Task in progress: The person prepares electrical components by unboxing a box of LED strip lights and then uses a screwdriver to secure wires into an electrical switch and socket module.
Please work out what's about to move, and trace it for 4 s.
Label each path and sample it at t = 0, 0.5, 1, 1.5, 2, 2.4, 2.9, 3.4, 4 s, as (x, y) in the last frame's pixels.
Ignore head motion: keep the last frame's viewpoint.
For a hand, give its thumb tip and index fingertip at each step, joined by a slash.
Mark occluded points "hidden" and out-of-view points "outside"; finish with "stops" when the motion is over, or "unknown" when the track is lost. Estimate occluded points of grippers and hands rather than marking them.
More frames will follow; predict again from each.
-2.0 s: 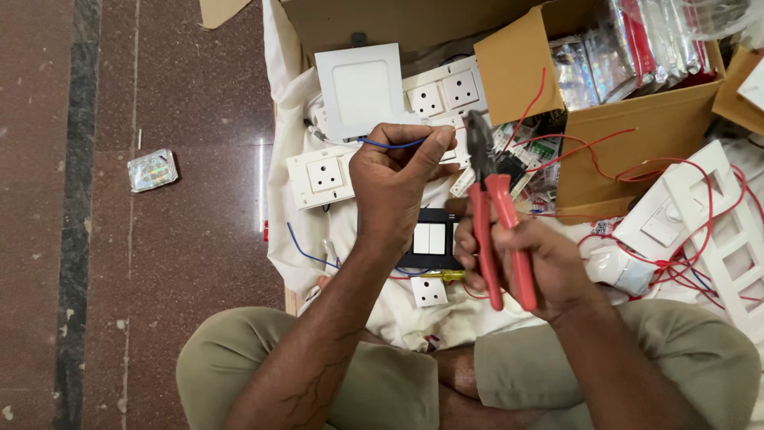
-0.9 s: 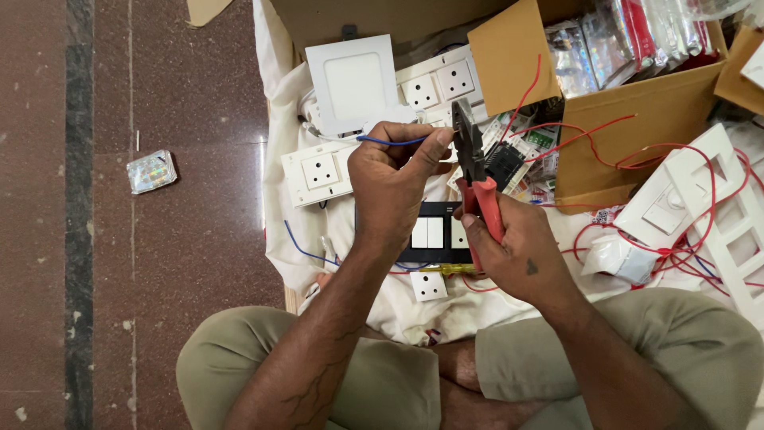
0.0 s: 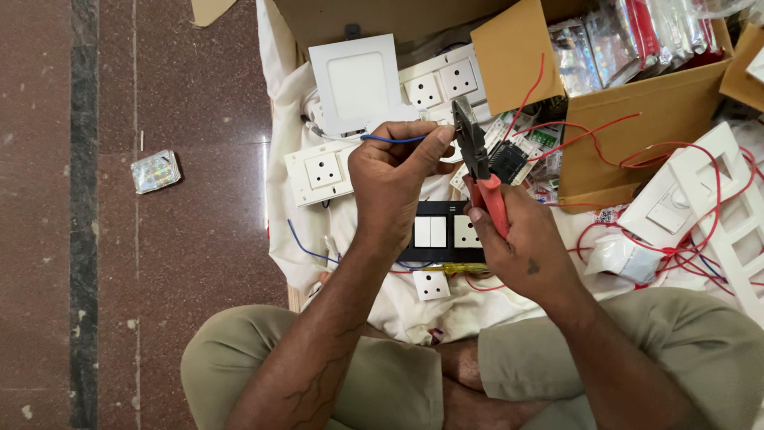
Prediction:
red-handled pliers: (483, 182) (481, 180) (480, 181) (480, 180) (479, 181) (535, 186) (556, 230) stops
short blue wire: (406, 140) (406, 142) (405, 143) (404, 143) (399, 141) (400, 137) (477, 162) (554, 135) (564, 137)
white plate with black switch module: (507, 159) (507, 159) (507, 159) (507, 159) (507, 159) (507, 159) (507, 159) (507, 159) (486, 155)
left hand: (444, 134)/(438, 132) (446, 136)/(438, 132) (445, 134)/(437, 132) (443, 134)/(436, 134) (437, 133)/(429, 133) (436, 135)/(429, 128) (483, 201)/(477, 169) (469, 190)/(456, 153) (474, 145)/(460, 150)
right hand: (473, 211)/(476, 195) (472, 213)/(472, 199) (471, 214)/(470, 206) (466, 215)/(464, 204) (441, 203)/(450, 231) (534, 218)/(533, 211) (506, 191)/(515, 173) (520, 163)/(522, 165) (544, 153)/(543, 153)

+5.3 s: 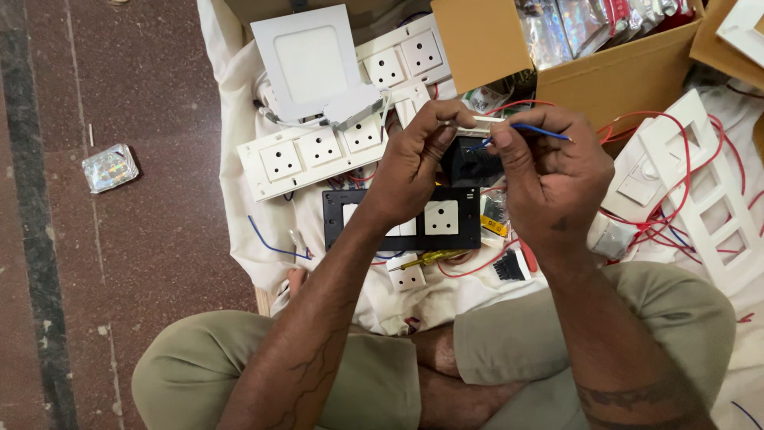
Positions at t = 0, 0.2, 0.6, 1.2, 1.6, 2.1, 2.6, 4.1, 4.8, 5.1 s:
short blue wire: (525, 128) (537, 128) (550, 156) (538, 162) (540, 157) (548, 156) (534, 164) (435, 118) (426, 110) (434, 105)
white plate with black switch module: (473, 148) (478, 148) (505, 134) (502, 130) (500, 132) (529, 98) (538, 94) (456, 159) (462, 155) (466, 152)
yellow screwdriver: (433, 258) (433, 258) (433, 258) (433, 258) (433, 258) (433, 258) (433, 258) (433, 258) (464, 202) (481, 171)
left hand: (453, 127)/(471, 120) (453, 133)/(469, 131) (461, 149)/(472, 157) (457, 143)/(470, 147) (456, 144)/(470, 149) (443, 142)/(457, 145) (450, 144)/(464, 149) (441, 138)/(441, 135) (444, 133)/(441, 128) (451, 130)/(447, 124)
right hand: (504, 131)/(518, 127) (512, 133)/(528, 126) (520, 146)/(543, 143) (506, 151)/(529, 149) (508, 147)/(532, 139) (518, 149)/(535, 141) (502, 155)/(517, 146) (453, 245)/(452, 233) (416, 271)/(419, 267) (477, 190)/(472, 192)

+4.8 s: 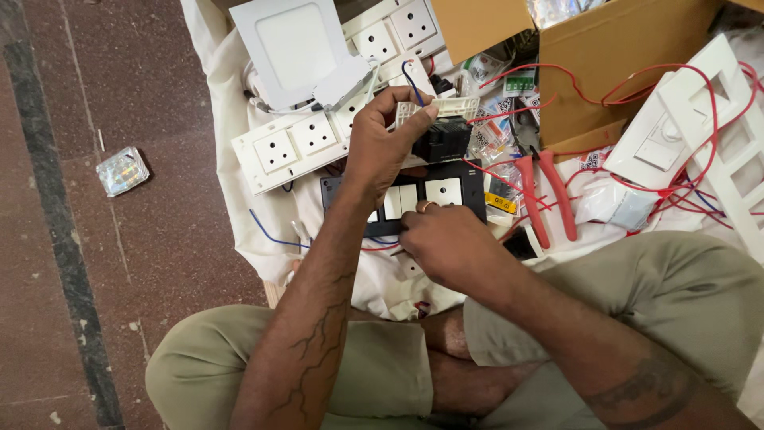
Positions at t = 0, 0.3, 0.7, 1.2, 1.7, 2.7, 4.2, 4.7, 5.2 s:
white plate with black switch module: (441, 129) (447, 125) (442, 124) (440, 122) (440, 122) (441, 111) stops
yellow screwdriver: (459, 174) (472, 145) (488, 150) (477, 147) (457, 145) (468, 141) (457, 149) (453, 144) (461, 154)
left hand: (432, 107)/(430, 102) (440, 103)/(436, 98) (429, 103)/(426, 98) (428, 101)/(424, 96) (431, 105)/(428, 96) (429, 102)/(421, 87) (429, 101)/(421, 87) stops
right hand: (414, 251)/(417, 247) (467, 165)/(464, 167) (472, 160)/(474, 138) (462, 157)/(466, 140) (456, 161)/(463, 141) (463, 139)/(480, 143) (448, 151)/(471, 139) (460, 142)/(483, 153) (453, 154)/(476, 156)

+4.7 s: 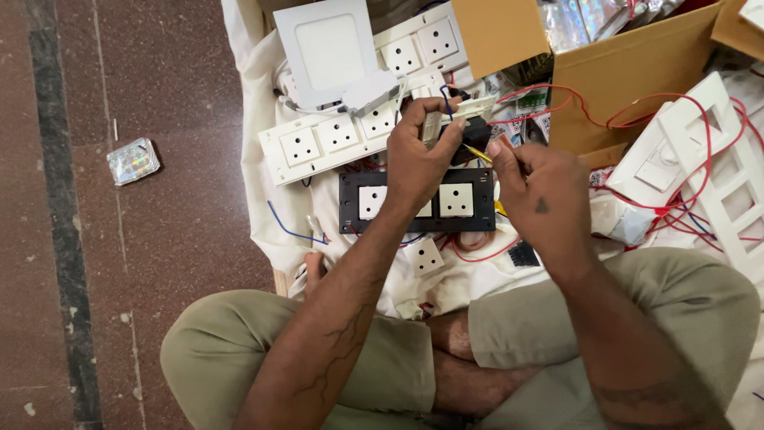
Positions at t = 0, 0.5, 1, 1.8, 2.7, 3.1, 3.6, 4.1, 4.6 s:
short blue wire: (446, 100) (447, 104) (460, 106) (453, 119) (443, 125) (439, 127) (445, 138) (443, 151) (450, 142)
white plate with black switch module: (467, 127) (469, 125) (474, 124) (469, 127) (465, 132) (463, 134) (462, 133) (462, 139) (460, 140)
yellow screwdriver: (485, 156) (496, 165) (497, 157) (487, 163) (478, 181) (476, 166) (478, 170) (467, 189) (457, 177)
left hand: (461, 122)/(454, 109) (461, 123)/(452, 111) (457, 127)/(454, 112) (436, 124)/(447, 114) (429, 138)/(439, 124) (429, 135)/(439, 125) (427, 139)/(441, 126) (431, 143)/(443, 134) (432, 142)/(443, 132)
right hand: (489, 157)/(509, 169) (483, 167)/(502, 171) (483, 165)/(501, 166) (472, 173)/(482, 180) (469, 172)/(465, 194) (463, 177)/(473, 185) (472, 172)/(478, 178) (465, 179)/(466, 197) (462, 180)/(466, 191)

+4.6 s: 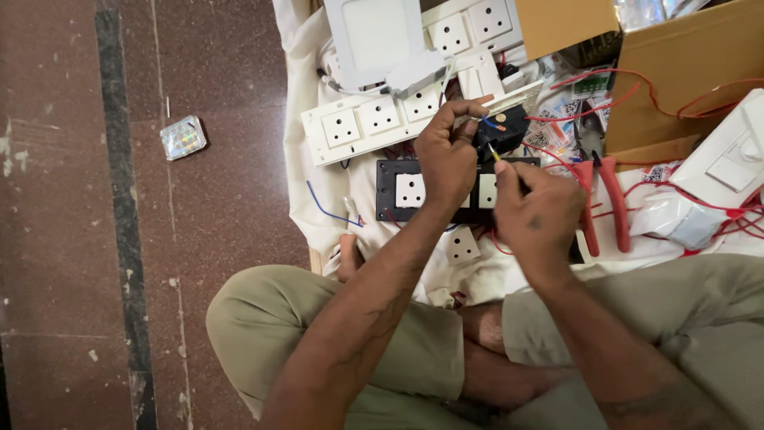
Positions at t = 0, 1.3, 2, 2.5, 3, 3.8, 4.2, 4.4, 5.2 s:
red-handled pliers: (596, 174) (596, 174) (668, 127) (587, 139) (555, 140) (502, 163) (506, 151) (509, 149) (506, 142)
short blue wire: (489, 123) (470, 118) stops
yellow screwdriver: (499, 161) (493, 284) stops
bent blue wire: (325, 211) (325, 211) (312, 199) hidden hidden (450, 125) (462, 119) (460, 122) hidden
left hand: (469, 122)/(482, 113) (345, 109)/(335, 98) (302, 168)/(299, 172) (359, 121)/(388, 93) (465, 135)/(468, 129) (459, 125)/(460, 124) (458, 126)/(463, 116) (459, 127)/(470, 126) (459, 126)/(469, 132)
right hand: (500, 164)/(503, 177) (581, 205)/(616, 167) (650, 152)/(638, 131) (579, 177)/(567, 131) (535, 176)/(509, 160) (508, 201)/(497, 195) (515, 195)/(508, 173) (530, 187)/(522, 140) (530, 188)/(529, 134)

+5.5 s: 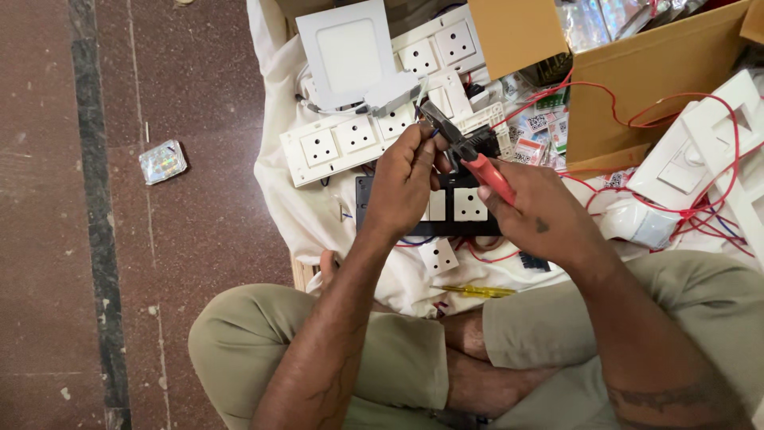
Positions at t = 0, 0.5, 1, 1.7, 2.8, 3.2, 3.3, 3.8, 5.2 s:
red-handled pliers: (473, 160) (481, 162) (486, 163) (475, 169) (535, 146) (570, 187) (575, 172) (529, 197) hidden
bent blue wire: hidden hidden (431, 149) (424, 146) (418, 144) (419, 148) (418, 152) hidden (459, 166)
left hand: (432, 141)/(446, 141) (432, 141)/(442, 145) (448, 154)/(428, 164) (429, 152)/(418, 169) (440, 145)/(427, 149) (438, 142)/(444, 139) (439, 142)/(444, 141) (449, 153)/(452, 160) (456, 159)/(458, 164)
right hand: (484, 194)/(479, 166) (491, 185)/(501, 161) (485, 193)/(506, 197) (471, 196)/(491, 219) (537, 180)/(542, 176) (587, 220)/(579, 214) (584, 212)/(583, 203) (527, 193)/(543, 172) (474, 167)/(475, 171)

